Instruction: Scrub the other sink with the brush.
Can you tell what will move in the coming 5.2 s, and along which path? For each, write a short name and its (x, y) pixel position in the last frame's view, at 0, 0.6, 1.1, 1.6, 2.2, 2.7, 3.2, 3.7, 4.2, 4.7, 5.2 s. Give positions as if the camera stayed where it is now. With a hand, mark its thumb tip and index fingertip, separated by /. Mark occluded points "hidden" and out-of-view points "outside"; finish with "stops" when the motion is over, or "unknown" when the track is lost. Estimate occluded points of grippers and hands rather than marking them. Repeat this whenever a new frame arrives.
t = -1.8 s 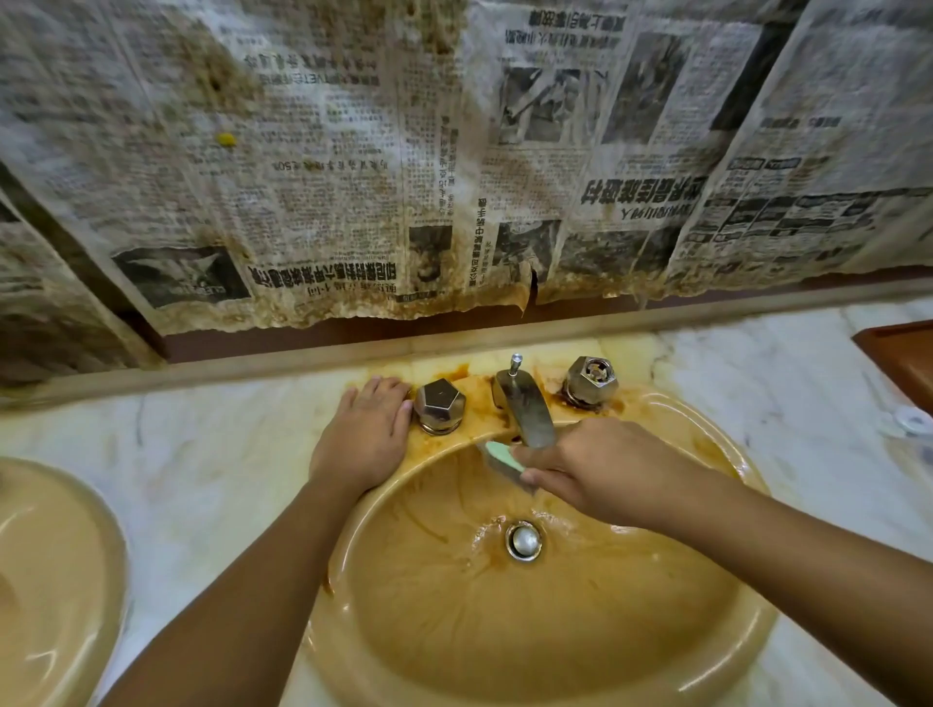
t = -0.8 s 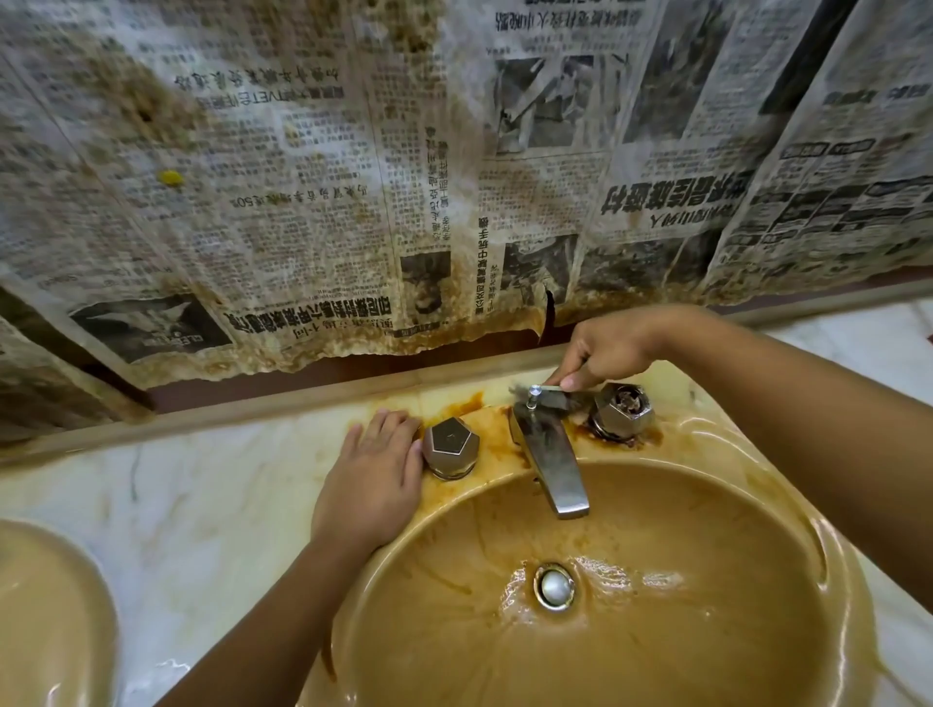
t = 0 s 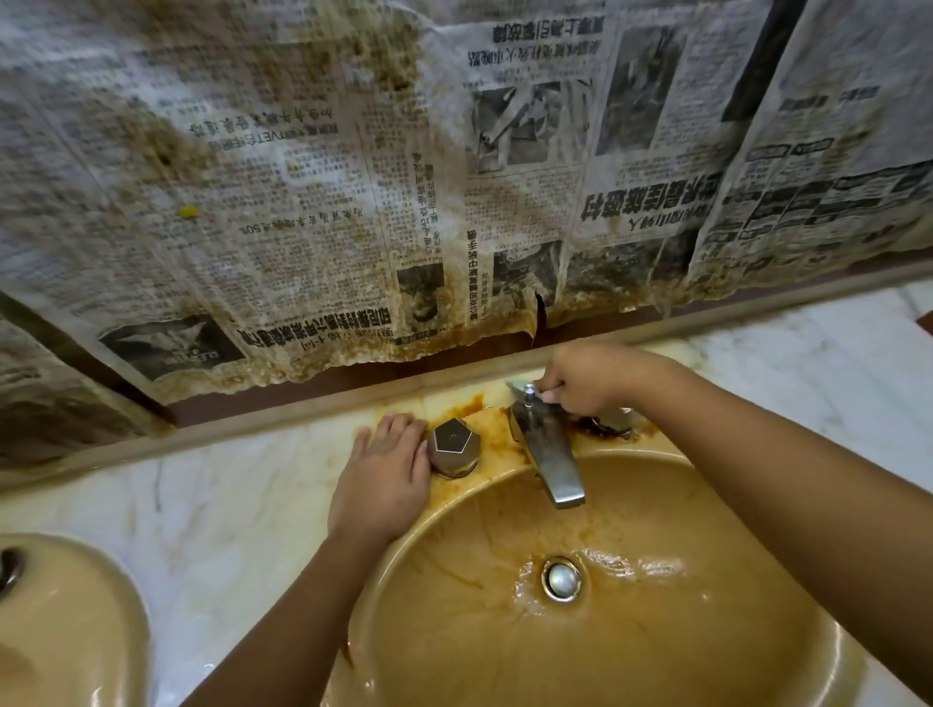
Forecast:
green-handled scrub brush: (531, 392) (588, 442) (732, 503) (740, 533) (621, 480) (608, 424) (667, 443) (678, 434) (632, 394) (635, 390) (619, 406)
left hand: (421, 444)/(423, 421) (456, 463)/(456, 425) (722, 552)/(742, 563) (736, 527)/(739, 529) (617, 491)/(618, 490) (620, 462)/(609, 453) (665, 472)/(654, 469) (686, 462)/(665, 438) (638, 413)/(609, 392) (645, 406)/(618, 386) (619, 418)/(641, 439)
right hand: (547, 395)/(559, 409) (597, 456)/(595, 437) (746, 513)/(735, 513) (750, 524)/(737, 512) (701, 432)/(673, 411) (673, 423)/(638, 385) (672, 409)/(640, 378) (685, 409)/(651, 381) (678, 409)/(646, 377) stops

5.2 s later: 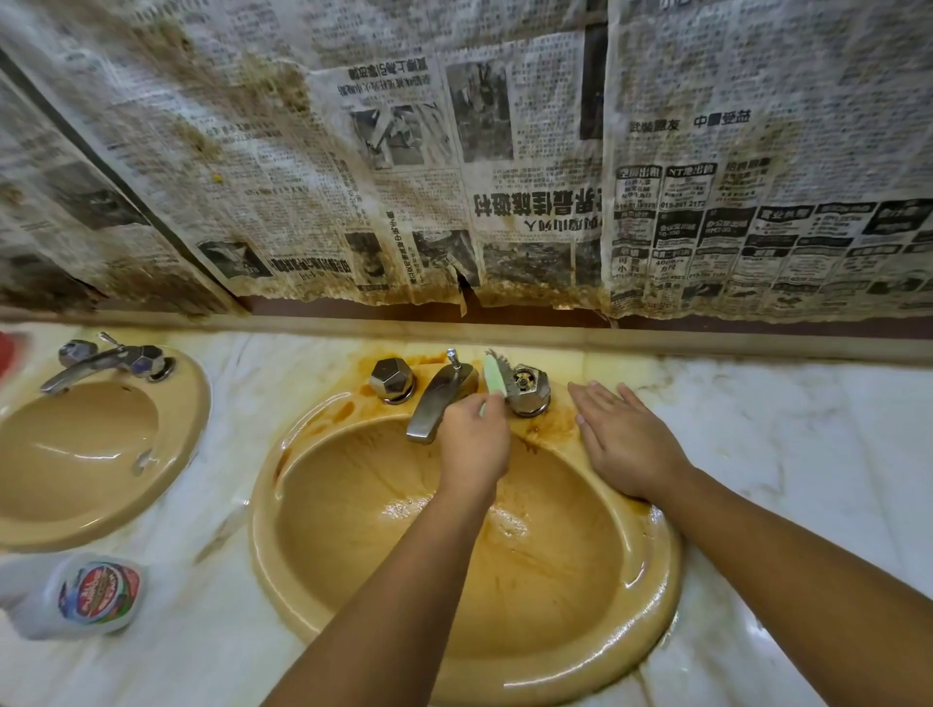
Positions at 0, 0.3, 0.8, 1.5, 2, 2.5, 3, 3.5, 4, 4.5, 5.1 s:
green-handled scrub brush: (494, 383) (491, 391) (510, 363) (524, 356) (522, 359) (526, 375) (537, 376) (558, 401) (520, 378) (511, 373) (502, 415)
left hand: (489, 393)/(504, 418) (490, 401)/(506, 416) (498, 365)/(499, 391) (513, 352)/(500, 367) (509, 352)/(508, 366) (510, 387)/(518, 355) (532, 409)/(525, 356) (540, 435)/(545, 373) (518, 396)/(504, 364) (510, 389)/(498, 374) (503, 419)/(515, 411)

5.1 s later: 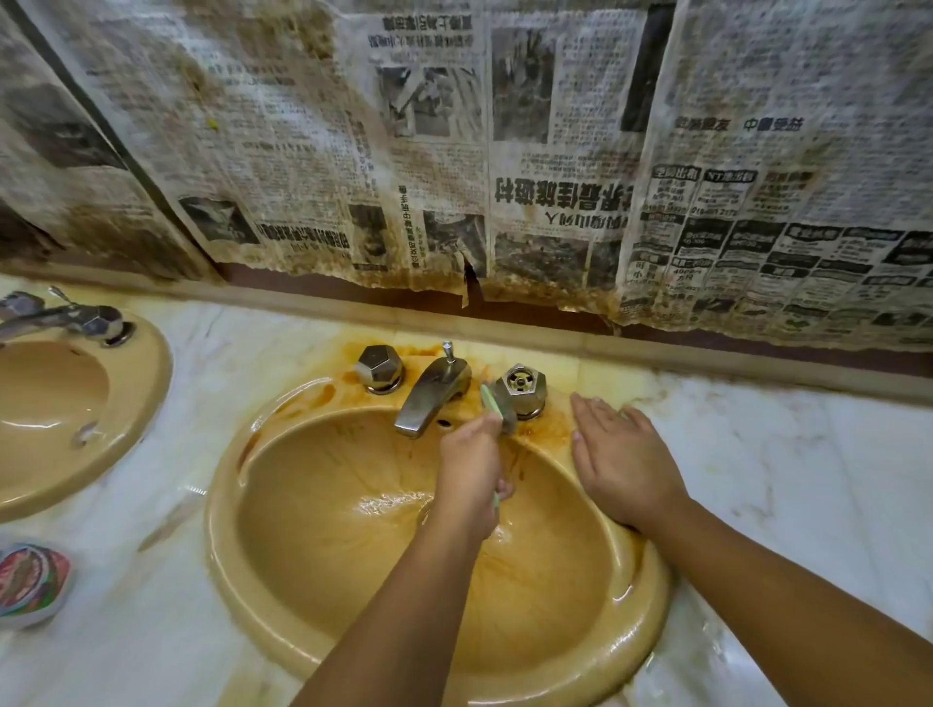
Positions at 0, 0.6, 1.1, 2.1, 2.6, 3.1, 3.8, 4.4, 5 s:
green-handled scrub brush: (496, 414) (546, 425) (554, 383) (573, 443) (460, 536) (270, 587) (337, 539) (379, 485) (414, 480)
left hand: (497, 418)/(509, 412) (536, 437)/(534, 404) (538, 422)/(545, 363) (562, 458)/(557, 440) (451, 554)/(451, 514) (239, 629)/(260, 570) (323, 562)/(341, 532) (367, 499)/(381, 506) (394, 506)/(417, 498)
right hand: (579, 433)/(579, 395) (595, 449)/(593, 415) (599, 450)/(595, 419) (618, 498)/(623, 454) (541, 576)/(549, 512) (280, 641)/(301, 569) (338, 591)/(359, 528) (474, 406)/(517, 391) (509, 407)/(508, 367)

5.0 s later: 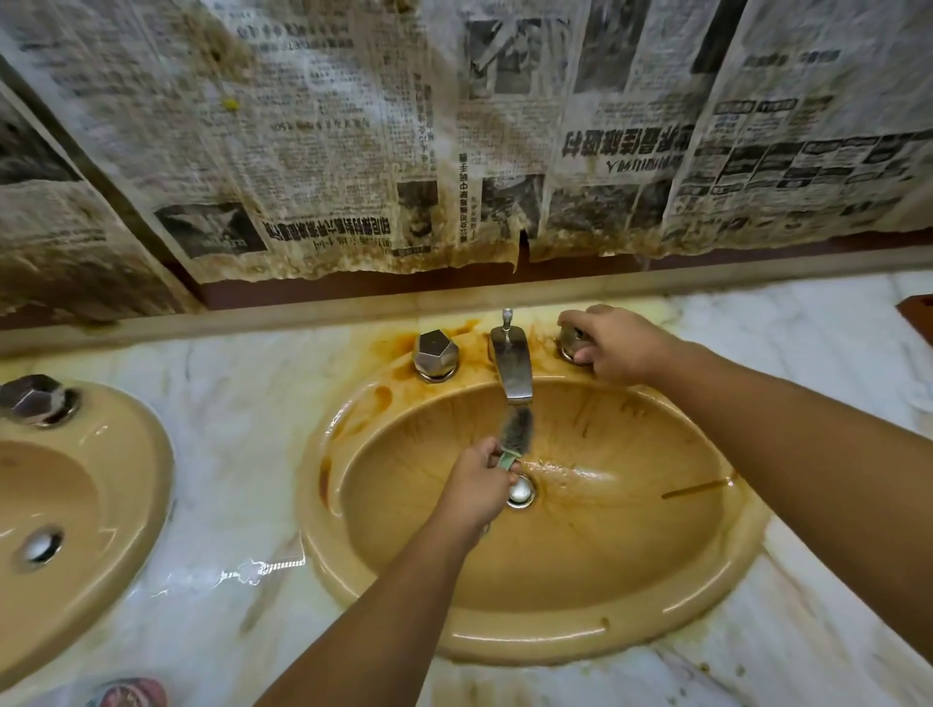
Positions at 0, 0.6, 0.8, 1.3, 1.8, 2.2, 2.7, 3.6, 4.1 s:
green-handled scrub brush: (510, 450) (509, 470) (517, 471) (514, 479) (516, 476) (518, 475) (513, 482) (526, 466) (526, 470)
left hand: (502, 480)/(519, 466) (505, 427)/(527, 439) (509, 435)/(535, 430) (498, 432)/(521, 435) (496, 409)/(505, 443) (506, 432)/(522, 410) (502, 418)/(505, 434) (520, 433)/(518, 402) (519, 419)/(529, 416)
right hand: (581, 355)/(562, 321) (554, 347)/(561, 324) (502, 430)/(501, 426) (499, 403)/(489, 421) (510, 414)/(511, 433) (513, 436)/(512, 414) (506, 464)/(502, 413) (533, 446)/(515, 410) (560, 390)/(542, 376)

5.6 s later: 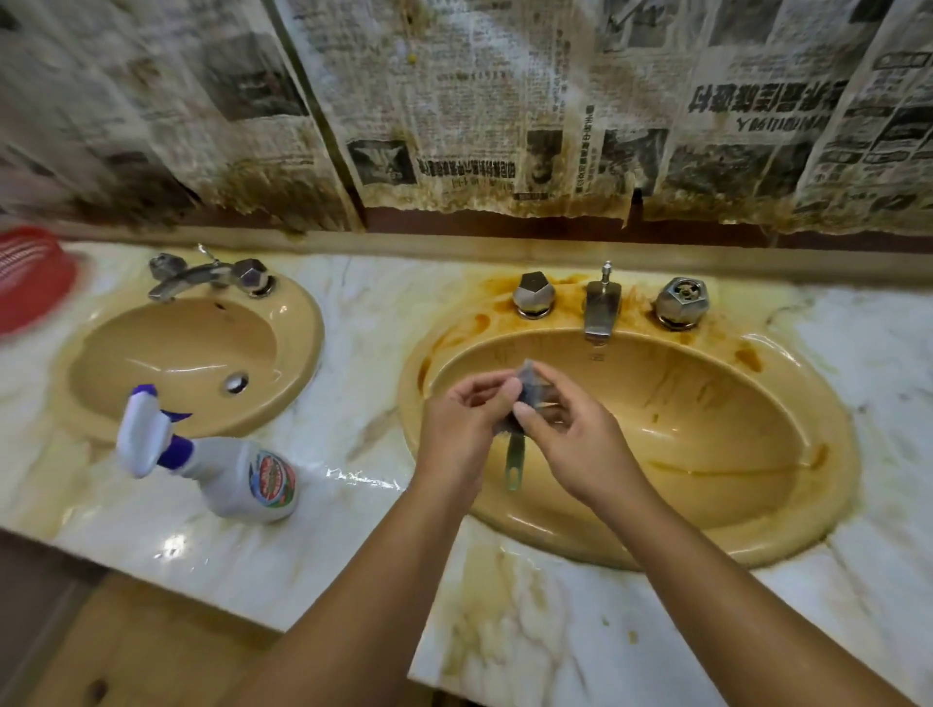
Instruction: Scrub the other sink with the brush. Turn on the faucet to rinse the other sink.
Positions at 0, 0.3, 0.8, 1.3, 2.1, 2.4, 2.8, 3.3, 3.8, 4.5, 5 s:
green-handled scrub brush: (522, 414) (397, 434) (287, 527) (288, 535) (277, 548) (277, 548) (277, 548) hidden hidden hidden hidden
left hand: (519, 385)/(519, 374) (387, 441)/(393, 419) (287, 536)/(295, 529) (278, 548)/(273, 544) (229, 546)/(201, 536) (367, 525)/(379, 493) (507, 420)/(507, 385) (522, 332)/(505, 301) (520, 333)/(506, 303) (516, 335)/(508, 298) (473, 365)/(474, 336)
right hand: (520, 405)/(526, 358) (414, 434)/(416, 391) (320, 506)/(316, 491) (314, 535)/(323, 506) (321, 531)/(319, 498) (401, 520)/(392, 490) (555, 429)/(550, 403) (645, 294)/(695, 283) (672, 313)/(666, 283) (696, 312)/(682, 285) (601, 363)/(563, 357)

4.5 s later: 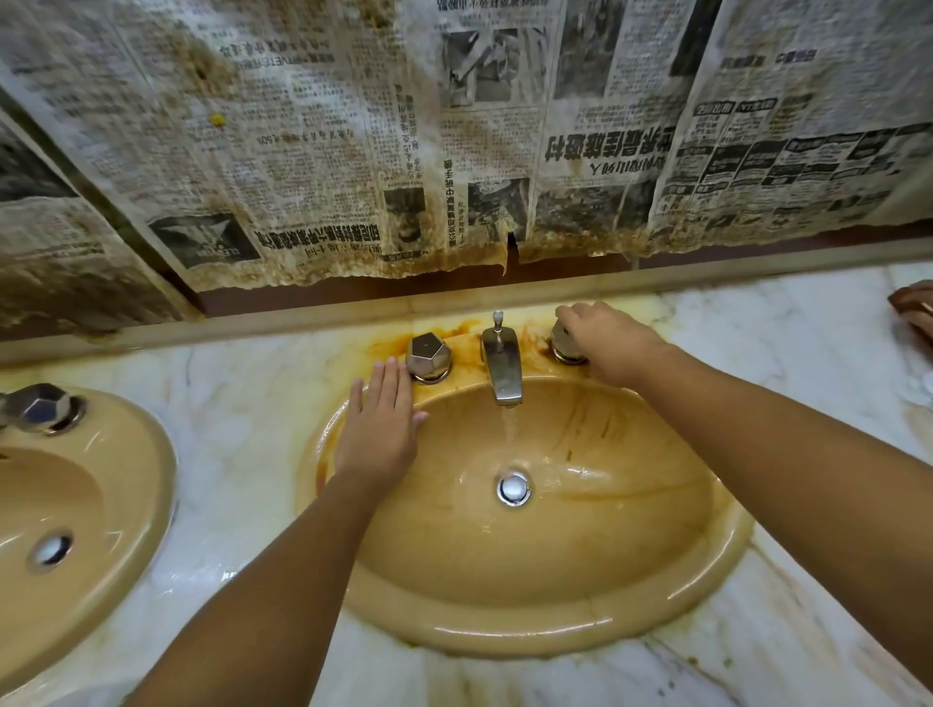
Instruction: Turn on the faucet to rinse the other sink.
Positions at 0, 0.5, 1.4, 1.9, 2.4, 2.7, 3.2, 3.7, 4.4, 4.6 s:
left hand: (420, 406)/(400, 365) (380, 454)/(372, 416) (360, 453)/(366, 420) (347, 463)/(365, 415) (351, 458)/(368, 417) (351, 454)/(366, 413) (352, 454)/(367, 412) (354, 453)/(368, 412) (353, 459)/(367, 412) (358, 460)/(369, 412)
right hand: (591, 347)/(571, 320) (516, 417)/(475, 418) (390, 560)/(389, 553) (448, 434)/(413, 443) (430, 464)/(404, 461) (493, 498)/(491, 508) (522, 414)/(506, 406) (502, 409)/(478, 396) (515, 422)/(493, 418) (428, 459)/(392, 474)

